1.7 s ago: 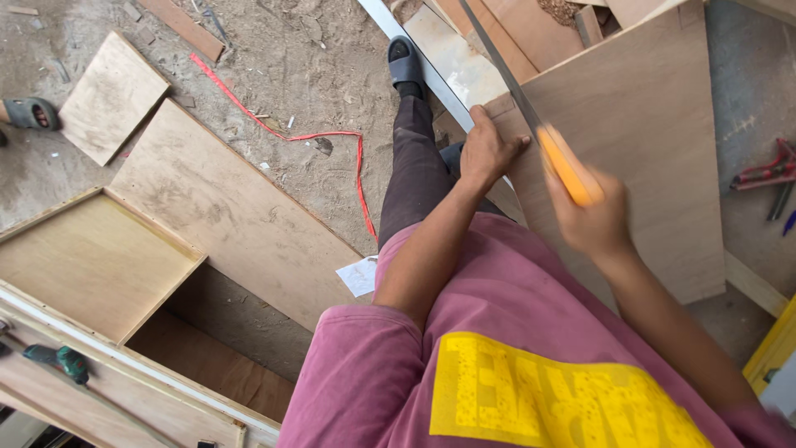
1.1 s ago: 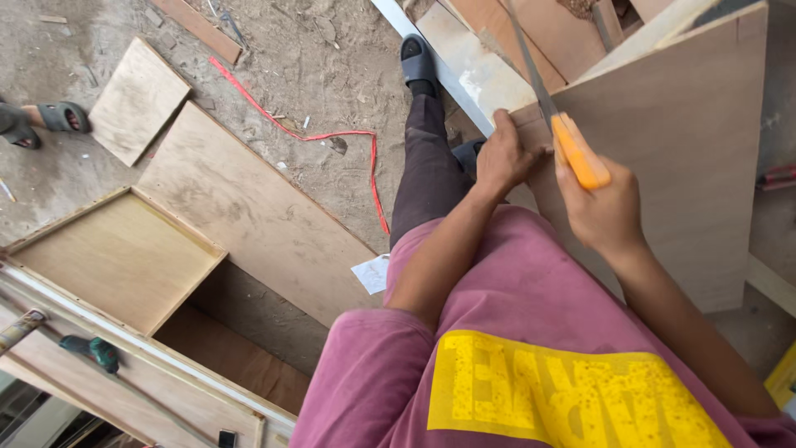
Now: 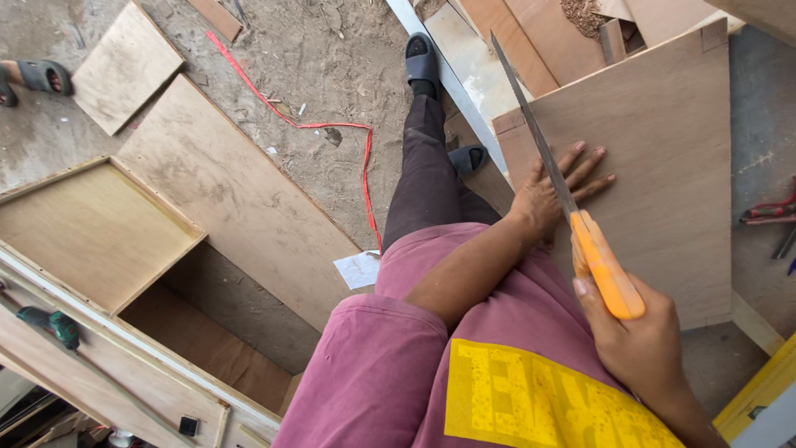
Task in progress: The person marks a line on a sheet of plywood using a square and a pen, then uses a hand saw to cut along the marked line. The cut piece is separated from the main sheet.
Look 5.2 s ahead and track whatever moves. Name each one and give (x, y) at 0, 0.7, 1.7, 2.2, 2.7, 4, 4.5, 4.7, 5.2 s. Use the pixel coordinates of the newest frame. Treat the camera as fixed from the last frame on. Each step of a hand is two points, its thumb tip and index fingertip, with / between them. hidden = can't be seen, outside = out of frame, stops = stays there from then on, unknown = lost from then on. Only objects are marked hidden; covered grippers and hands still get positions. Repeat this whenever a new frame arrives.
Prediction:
hand saw with orange handle: (571, 208) (533, 149) (576, 231) (549, 195) (534, 138) (534, 121) (534, 139) (565, 213) (538, 141)
brown plywood sheet with marked corners: (628, 174) (635, 197) (637, 195) (629, 188) (633, 202) (646, 199) (635, 204) (634, 201) (629, 186)
left hand: (538, 242)/(610, 179) (563, 236)/(622, 171) (557, 232)/(602, 185) (557, 235)/(606, 183) (581, 223)/(610, 182) (569, 236)/(617, 178) (585, 217)/(616, 181) (557, 238)/(605, 184) (573, 216)/(623, 173)
right hand: (574, 264)/(581, 256) (546, 217)/(554, 219) (574, 279)/(576, 261) (555, 244)/(564, 242) (545, 204)/(553, 210) (545, 203)/(557, 211) (543, 211)/(556, 217) (563, 249)/(573, 244) (543, 195)/(555, 195)

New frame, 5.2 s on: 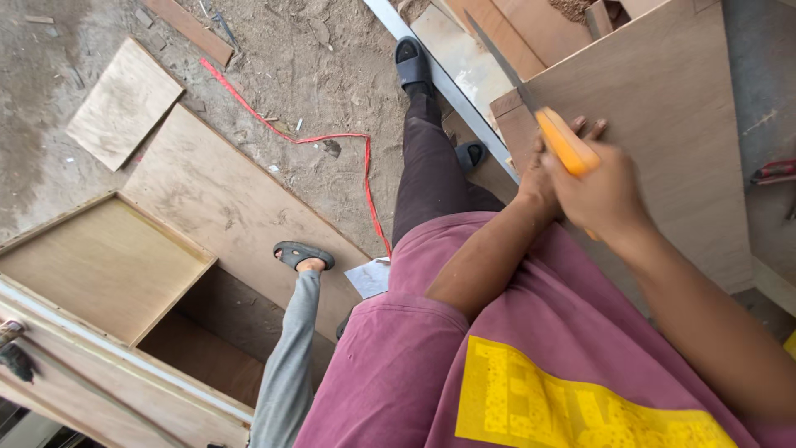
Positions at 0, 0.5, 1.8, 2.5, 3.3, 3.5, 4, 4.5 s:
hand saw with orange handle: (540, 115) (536, 91) (560, 110) (527, 83) (543, 50) (569, 140) (590, 211) (568, 176)
brown plywood sheet with marked corners: (637, 149) (638, 156) (630, 157) (631, 156) (623, 178) (629, 174) (646, 190) (633, 183)
left hand: (582, 193)/(628, 143) (568, 201)/(600, 155) (570, 200)/(596, 148) (567, 198)/(593, 151) (555, 211)/(599, 143) (568, 207)/(618, 137) (555, 224)/(606, 149) (546, 193)/(570, 137)
right hand: (551, 167)/(563, 167) (554, 128)/(567, 145) (555, 128)/(562, 146) (529, 100)/(542, 121) (530, 113)/(561, 128) (562, 196)/(586, 173) (599, 255)/(613, 256) (577, 253)/(595, 224)

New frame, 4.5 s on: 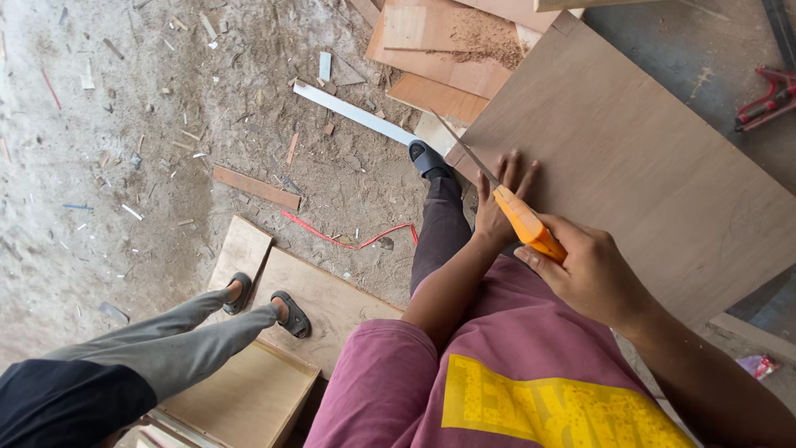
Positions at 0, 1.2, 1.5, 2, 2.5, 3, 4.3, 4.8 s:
hand saw with orange handle: (498, 189) (543, 207) (517, 182) (480, 117) (554, 31) hidden (544, 204) (531, 202)
brown plywood sheet with marked corners: (616, 174) (609, 181) (614, 168) (615, 148) (600, 137) outside (478, 260) (483, 264)
left hand: (541, 213)/(532, 159) (507, 205)/(445, 149) (509, 197)/(480, 172) (492, 128)/(464, 127) (463, 92)/(468, 96) outside (478, 166)/(462, 183) (471, 167)/(454, 174)
right hand: (537, 250)/(546, 219) (565, 237)/(574, 237) (549, 221)/(566, 208) (510, 147)/(519, 127) (689, 77)/(695, 75) outside (576, 256)/(595, 250) (574, 260)/(589, 241)

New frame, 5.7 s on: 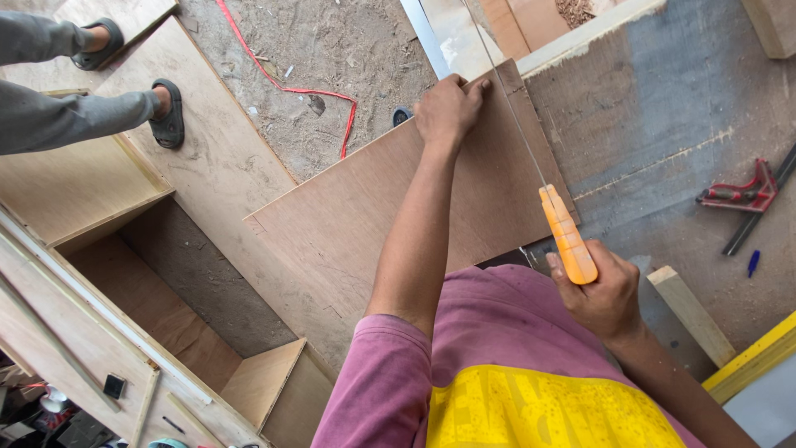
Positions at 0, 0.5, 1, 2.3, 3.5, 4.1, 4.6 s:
hand saw with orange handle: (545, 185) (546, 188) (539, 198) (545, 202) (544, 180) (529, 135) (529, 121)
left hand: (486, 83)/(469, 91) (487, 80)/(480, 79) (481, 81)/(472, 88) (483, 84)/(473, 88) (493, 81)/(482, 84) stops
right hand: (556, 257)/(574, 256) (556, 257)/(577, 263) (543, 270)/(565, 274) (551, 271)/(574, 280) (547, 242)/(571, 254) (544, 217)/(564, 228) (538, 198)/(556, 205)

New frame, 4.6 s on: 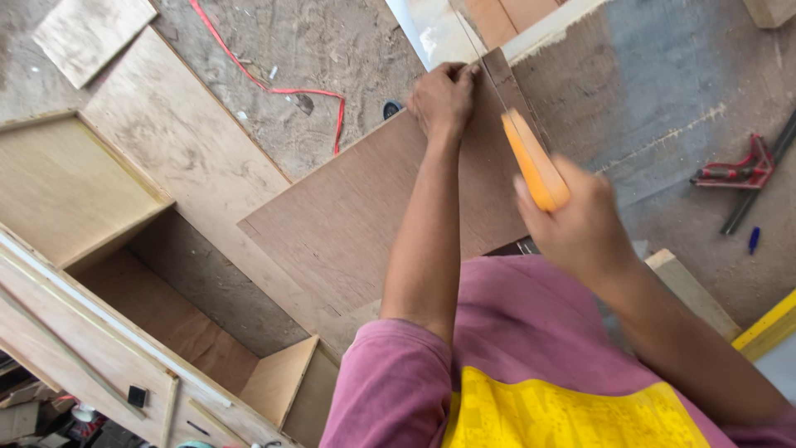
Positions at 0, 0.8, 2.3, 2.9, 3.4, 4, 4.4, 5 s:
hand saw with orange handle: (509, 113) (484, 74) (499, 43) (517, 97) (555, 179) (501, 123) (523, 132) (521, 150)
brown plywood sheet with marked corners: (410, 187) (410, 184) (411, 178) (407, 181) (404, 176) (398, 173) (393, 169) (389, 173)
left hand: (472, 69)/(465, 74) (471, 63)/(463, 67) (479, 46)/(471, 49) (478, 55)/(472, 56) (477, 53)/(471, 58) (472, 46)/(465, 49) (503, 185)/(464, 89) (513, 185)/(466, 89)
right hand: (523, 191)/(542, 196) (498, 144)/(517, 147) (509, 121)/(535, 132) (519, 162)/(541, 165) (556, 231)/(566, 205) (515, 203)/(544, 209) (530, 203)/(547, 203) (519, 237)/(540, 236)

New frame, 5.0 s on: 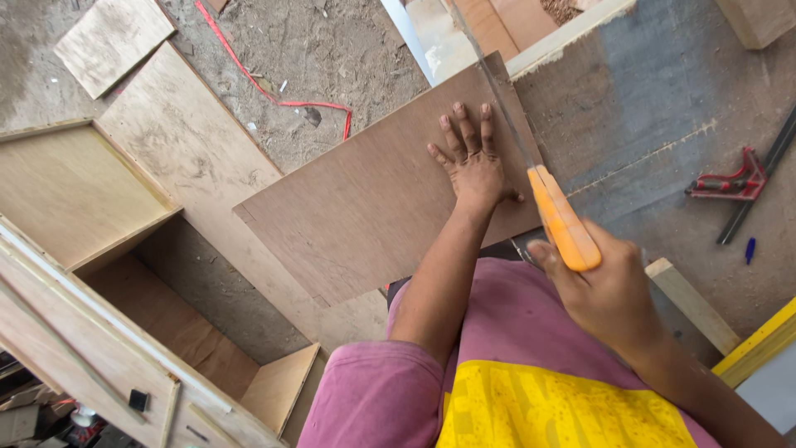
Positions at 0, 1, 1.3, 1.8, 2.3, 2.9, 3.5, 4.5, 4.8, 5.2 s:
hand saw with orange handle: (534, 167) (532, 182) (515, 126) (535, 184) (505, 116) (502, 120) (519, 147) (482, 86) (503, 120) (503, 136)
left hand: (523, 197)/(479, 107) (514, 185)/(485, 122) (515, 191)/(483, 124) (522, 197)/(485, 113) (515, 173)/(485, 112) (510, 166)/(485, 109) (521, 201)/(482, 117) (493, 150)/(479, 109) (510, 165)/(480, 117) (506, 168)/(478, 119)
right hand: (531, 247)/(550, 246) (532, 225)/(540, 216) (518, 184)/(522, 185) (532, 232)/(539, 221) (511, 184)/(519, 183) (504, 186)/(514, 180) (523, 200)/(530, 185) (491, 165)/(503, 162) (508, 198)/(519, 190) (507, 199)/(516, 180)

